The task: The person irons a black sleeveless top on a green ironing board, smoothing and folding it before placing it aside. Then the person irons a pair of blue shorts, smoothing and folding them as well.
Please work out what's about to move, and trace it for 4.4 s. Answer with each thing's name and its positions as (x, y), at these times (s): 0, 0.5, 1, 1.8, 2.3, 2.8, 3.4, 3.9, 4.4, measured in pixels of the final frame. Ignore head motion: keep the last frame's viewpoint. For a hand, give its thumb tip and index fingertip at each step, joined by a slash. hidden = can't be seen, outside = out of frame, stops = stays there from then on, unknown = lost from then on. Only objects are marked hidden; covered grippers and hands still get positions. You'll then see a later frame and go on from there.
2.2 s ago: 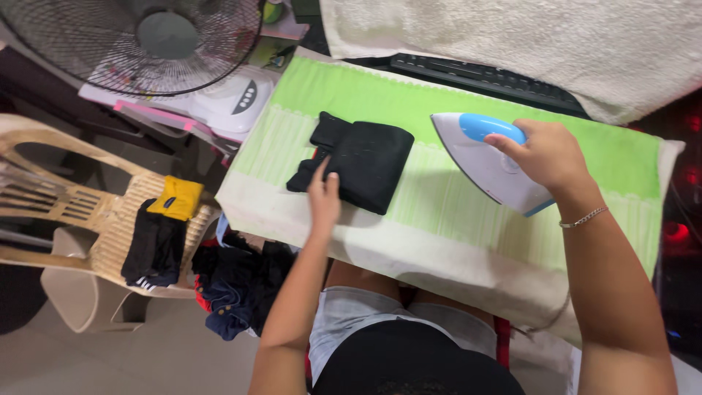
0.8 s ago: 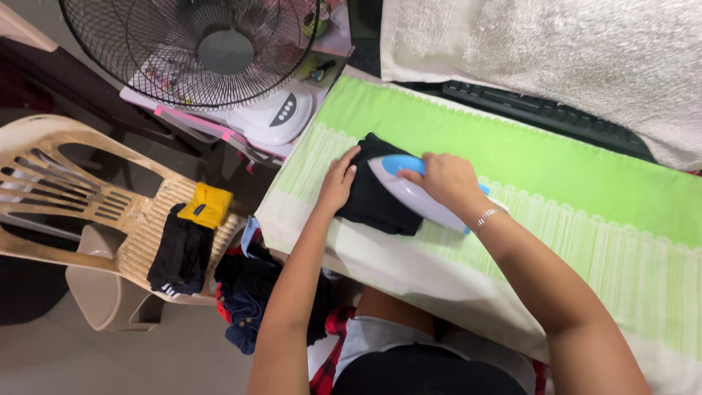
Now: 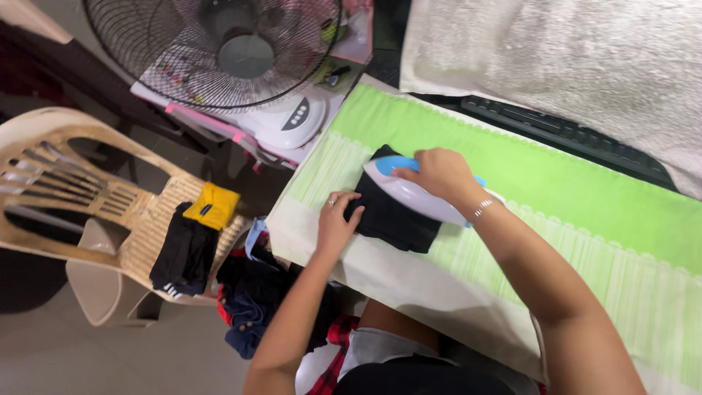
white and blue iron: (417, 188) (435, 204) (401, 233) (533, 256) (604, 269) (555, 253) (434, 217) (486, 222) (535, 249)
black sleeveless top: (395, 208) (395, 208) (395, 208) (413, 196) (450, 233) (451, 241) (436, 253) (436, 253) (442, 247)
left hand: (361, 208)/(357, 196) (347, 199)/(353, 194) (326, 204)/(329, 182) (397, 222)/(423, 214) (431, 202)/(445, 199) (414, 218)/(409, 183) (376, 209)/(365, 200) (390, 238)/(376, 214) (421, 252)/(408, 216)
right hand: (392, 174)/(422, 172) (413, 196)/(433, 186) (381, 240)/(398, 222) (517, 252)/(540, 234) (591, 250)/(626, 253) (543, 234)/(564, 230) (414, 189)/(440, 193) (471, 195)/(497, 201) (520, 231)/(539, 223)

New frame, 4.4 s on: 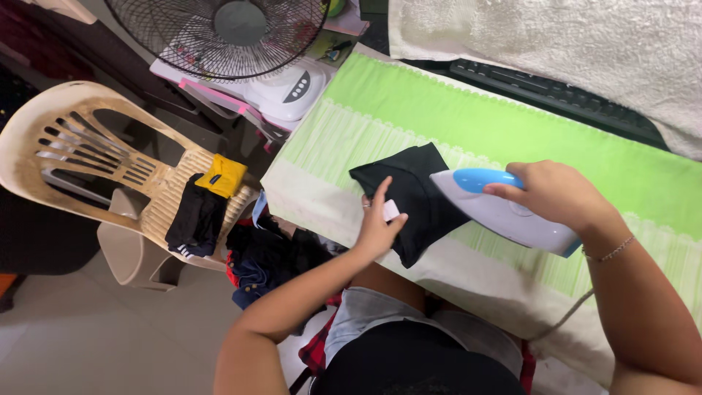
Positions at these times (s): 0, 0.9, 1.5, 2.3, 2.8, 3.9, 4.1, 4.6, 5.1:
white and blue iron: (505, 208) (324, 175) (295, 149) (272, 158) (264, 165) (275, 190) (279, 196) (291, 178) (429, 168)
black sleeveless top: (410, 202) (183, 201) (220, 172) (171, 176) (203, 193) stops
navy blue shorts with gold buttons: (252, 281) (252, 281) (252, 281) (252, 281) (252, 281) (246, 251) (249, 257) (182, 252) (182, 189)
left hand: (402, 217)/(389, 180) (191, 213)/(194, 174) (216, 172)/(228, 150) (160, 183)/(145, 156) (203, 204)/(173, 212) (264, 257)/(256, 242) (271, 261)/(267, 256) (184, 242)/(185, 227) (258, 115)/(255, 88)
right hand: (488, 190)/(512, 184) (301, 164)/(330, 157) (276, 140)/(298, 136) (253, 150)/(278, 143) (244, 154)/(272, 149) (259, 184)/(280, 176) (263, 189)/(287, 184) (273, 168)/(296, 165) (428, 149)/(448, 153)

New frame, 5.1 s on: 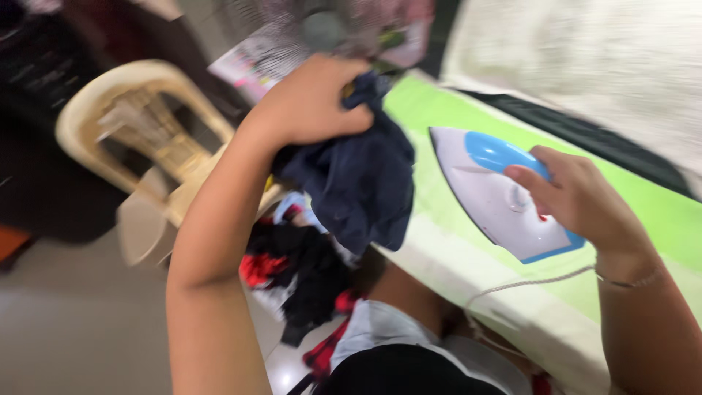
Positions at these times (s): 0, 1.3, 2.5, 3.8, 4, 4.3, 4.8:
white and blue iron: (505, 192) outside outside outside stops
navy blue shorts with gold buttons: (353, 176) (634, 218) (623, 202) (589, 191) (614, 193) (605, 197) (576, 209)
left hand: (360, 116)/(358, 91) (465, 197)/(452, 170) (608, 178)/(615, 166) (586, 216)/(599, 215) (561, 229)/(571, 209) (468, 219)/(488, 206) (455, 156)/(451, 131)
right hand: (511, 174)/(525, 180) outside outside (578, 256)/(604, 236) (567, 253)/(587, 240) (572, 248)/(587, 236) (652, 230)/(635, 240)

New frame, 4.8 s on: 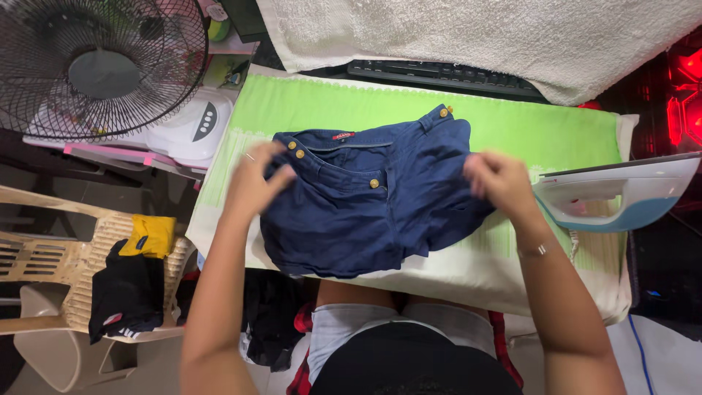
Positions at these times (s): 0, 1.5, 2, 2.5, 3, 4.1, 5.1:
navy blue shorts with gold buttons: (373, 195) (368, 174) (371, 164) (371, 165) (366, 168) (360, 180) (367, 186)
left hand: (292, 171)/(280, 148) (331, 175)/(330, 147) (268, 186)/(268, 172) (277, 208)/(264, 185) (257, 229)/(255, 223) (403, 114)/(394, 103) (383, 255)/(388, 250)
right hand: (472, 160)/(466, 172) (403, 176)/(418, 134) (349, 201)/(349, 190) (350, 158)/(350, 168) (360, 239)/(357, 235) (498, 198)/(498, 190) (481, 248)/(468, 231)

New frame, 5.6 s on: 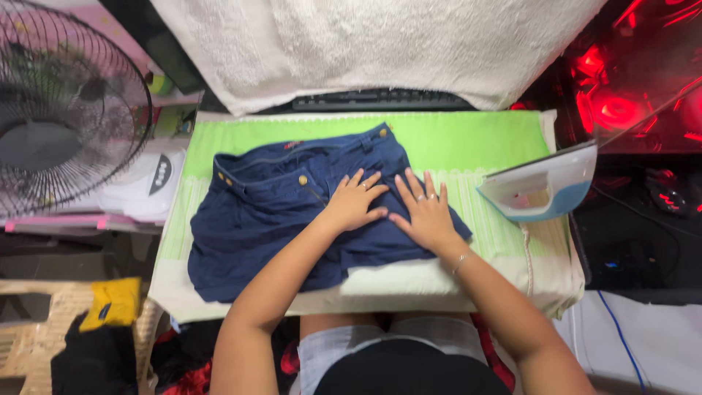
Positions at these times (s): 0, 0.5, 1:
left hand: (386, 207)/(386, 185) (395, 136)/(393, 117) (388, 195)/(394, 172)
right hand: (389, 218)/(395, 177) (394, 231)/(396, 197) (414, 216)/(410, 196)

